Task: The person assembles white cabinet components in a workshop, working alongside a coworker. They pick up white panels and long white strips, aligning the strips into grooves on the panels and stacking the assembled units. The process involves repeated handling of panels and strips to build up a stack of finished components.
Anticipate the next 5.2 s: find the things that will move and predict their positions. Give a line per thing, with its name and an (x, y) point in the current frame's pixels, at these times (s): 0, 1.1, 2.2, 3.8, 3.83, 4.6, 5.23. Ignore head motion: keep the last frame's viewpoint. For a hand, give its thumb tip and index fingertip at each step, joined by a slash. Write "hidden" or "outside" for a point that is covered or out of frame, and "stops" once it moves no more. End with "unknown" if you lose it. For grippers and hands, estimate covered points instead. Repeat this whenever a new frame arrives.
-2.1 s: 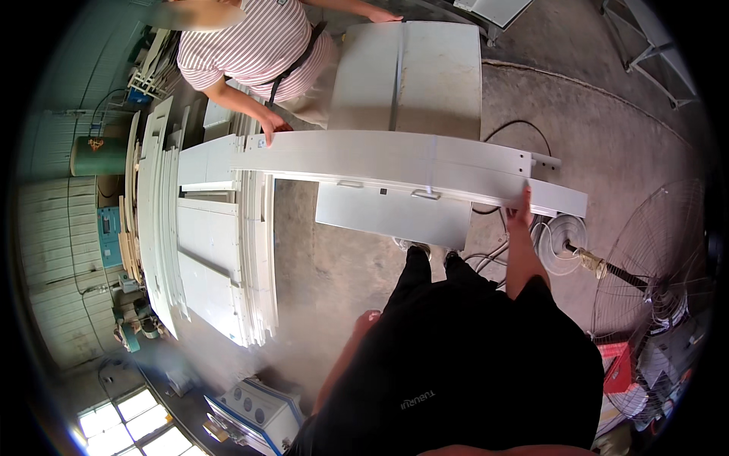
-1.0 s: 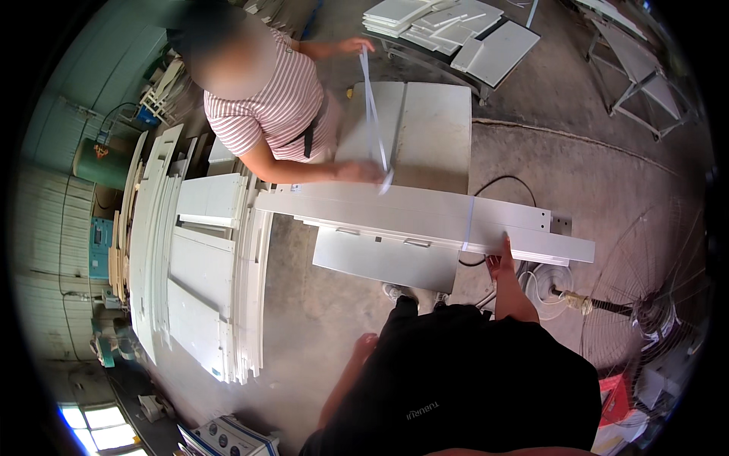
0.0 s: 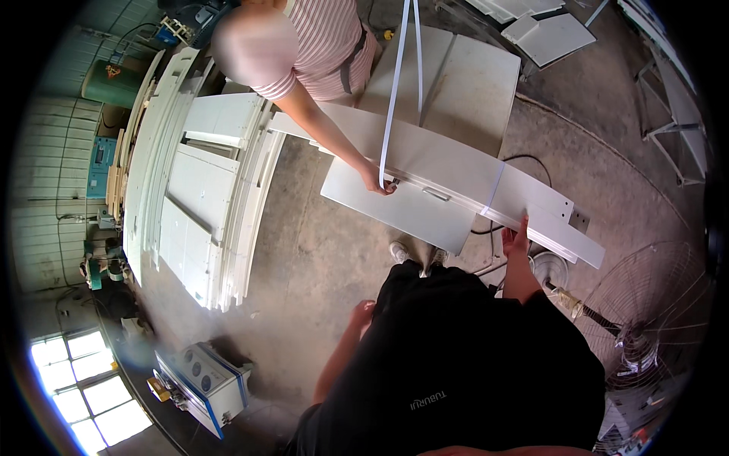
bundle of long white boards: (440, 165) (440, 165) (440, 165) (439, 161) (439, 160) (386, 175) (278, 245)
left hand: (376, 304)/(376, 303) (377, 301)/(375, 298) (379, 290)/(377, 290) (396, 242)/(401, 244) (398, 230)/(404, 232) (354, 190)/(364, 181) (259, 278)/(267, 269)
right hand: (527, 215)/(516, 220) (525, 215)/(515, 219) (535, 221)/(521, 222) (566, 233)/(559, 226) (567, 232)/(560, 225) (555, 265)/(550, 247) (355, 194)/(361, 187)

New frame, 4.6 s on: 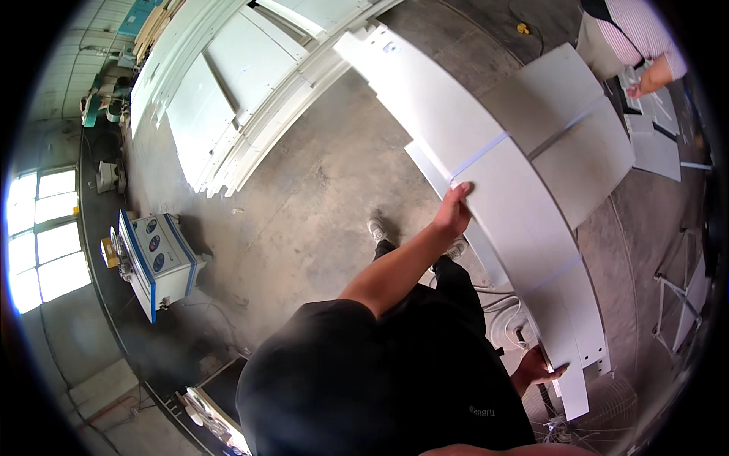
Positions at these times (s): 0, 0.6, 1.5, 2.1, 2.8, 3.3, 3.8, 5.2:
bundle of long white boards: (515, 205) (323, 178) (299, 94) hidden hidden hidden hidden hidden
left hand: (465, 186)/(476, 182) (280, 199)/(294, 192) (271, 133)/(276, 130) (275, 114)/(283, 114) (276, 108)/(276, 109) (293, 121)/(296, 124) (272, 158)/(278, 158) (315, 211)/(320, 207)
right hand: (566, 368)/(569, 348) (475, 202)/(478, 192) (354, 54)/(358, 58) (338, 54)/(345, 61) (318, 61)/(321, 55) (332, 109)/(340, 110) (293, 156)/(320, 169) (339, 293)/(342, 291)

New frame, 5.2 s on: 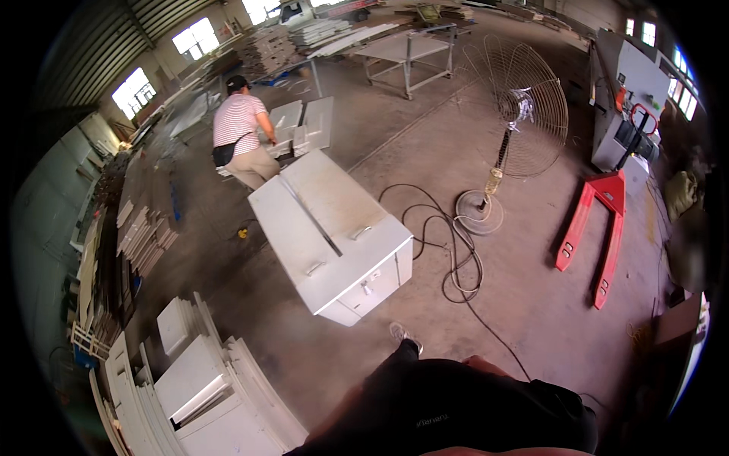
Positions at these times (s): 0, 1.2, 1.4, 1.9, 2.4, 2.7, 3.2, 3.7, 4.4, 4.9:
left hand: (370, 390)/(369, 388) (399, 292)/(392, 290) (403, 287)/(399, 288) (417, 309)/(415, 312) (403, 308)/(401, 311) (395, 306)/(394, 305) (398, 313)/(398, 315) (405, 301)/(403, 305) (407, 288)/(405, 297) (404, 307)/(403, 313)
right hand: (458, 369)/(459, 368) (488, 256)/(489, 256) (479, 238)/(478, 241) (447, 248)/(445, 249) (460, 245)/(464, 248) (472, 252)/(470, 254) (465, 247)/(467, 250) (458, 242)/(462, 245) (456, 245)/(459, 247) (453, 252)/(454, 255)

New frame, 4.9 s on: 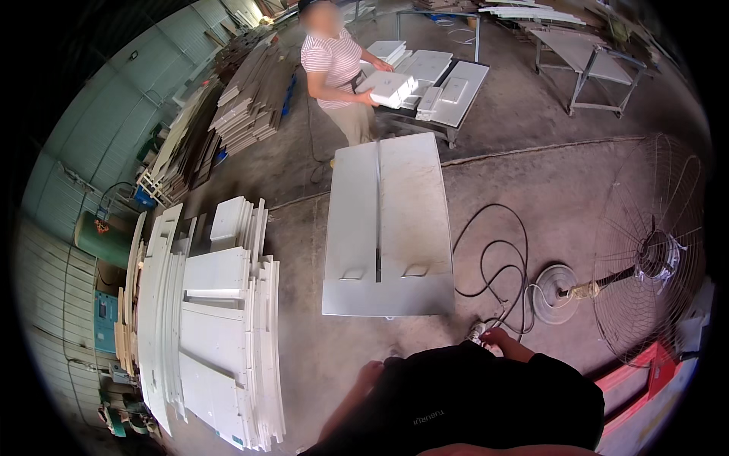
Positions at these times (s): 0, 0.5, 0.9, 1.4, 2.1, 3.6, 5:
stack of small white panels: (388, 88) (388, 88) (388, 88) (388, 88) (345, 166) (372, 245) (372, 245)
white plastic strap: hidden hidden hidden (368, 164) (368, 164) (368, 164) (382, 183)
left hand: (388, 369)/(386, 369) (341, 381)/(342, 380) (317, 371)/(319, 370) (294, 283)/(296, 284) (347, 213)/(360, 203) (354, 209)/(362, 204) (390, 170)/(386, 174)
right hand: (483, 341)/(482, 341) (418, 329)/(424, 331) (377, 323)/(382, 324) (369, 271)/(376, 273) (391, 224)/(417, 232) (372, 266)/(384, 273) (311, 251)/(317, 254)

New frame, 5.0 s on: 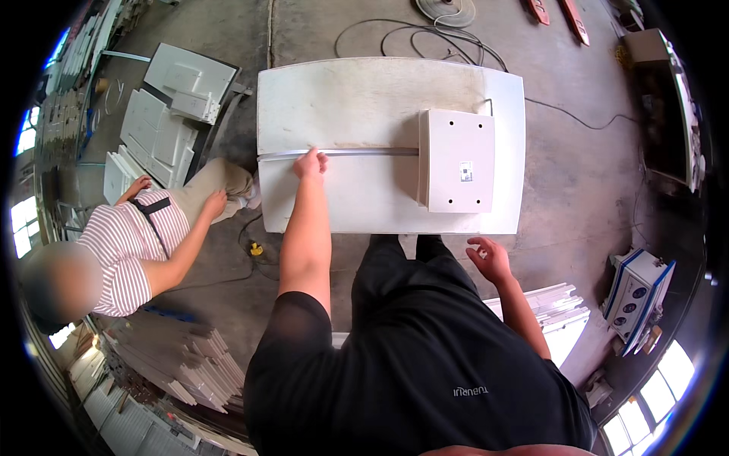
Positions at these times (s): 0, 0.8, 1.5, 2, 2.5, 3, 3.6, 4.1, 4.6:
white plastic strap: (342, 152) (386, 71) (411, 164) (413, 165) (369, 236) (395, 216) (470, 166) (463, 159) (457, 153)
left hand: (313, 145)/(316, 152) (399, 186)/(417, 171) (235, 179)/(226, 158) (224, 201)/(211, 182) (269, 226)/(261, 211) (357, 224)/(351, 216) (444, 187)/(448, 177) (352, 265)/(355, 263) (367, 261)/(364, 258)
right hand: (470, 251)/(473, 243) (457, 197)/(459, 193) (548, 175)/(542, 178) (547, 168)/(545, 163) (484, 153)/(484, 152) (495, 175)/(492, 171) (484, 199)/(490, 192) (481, 201)/(487, 202) (484, 173)/(501, 157)

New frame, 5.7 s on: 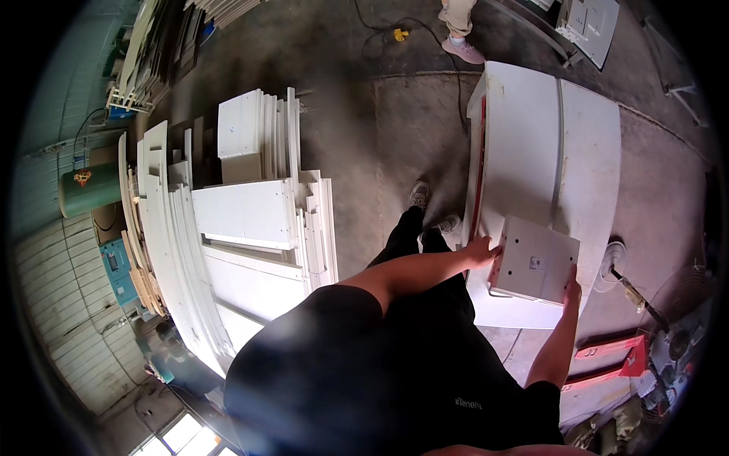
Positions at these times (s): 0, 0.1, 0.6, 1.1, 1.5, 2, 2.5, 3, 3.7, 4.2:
stack of small white panels: (536, 261) (529, 252) (443, 220) (289, 160) (233, 167) (229, 164) (235, 160) (240, 154) stops
white plastic strap: (536, 271) (533, 262) (457, 228) (302, 162) (263, 163) (235, 165) (239, 160) hidden hidden hidden
left hand: (501, 253)/(492, 242) (500, 233)/(501, 245) (398, 213)/(412, 202) (287, 175)/(294, 173) (238, 170)/(241, 174) (235, 175)/(234, 185) (245, 175)/(240, 176) (265, 169)/(266, 172) (316, 192)/(320, 189) (360, 189)/(366, 188)
right hand: (572, 266)/(566, 279) (561, 266)/(555, 279) (492, 250)/(485, 242) (318, 185)/(327, 188) (305, 188)/(317, 184) (304, 189)/(313, 188) (306, 184)/(315, 183) (322, 198)/(333, 198) (418, 272)/(422, 273) (509, 249)/(513, 263)

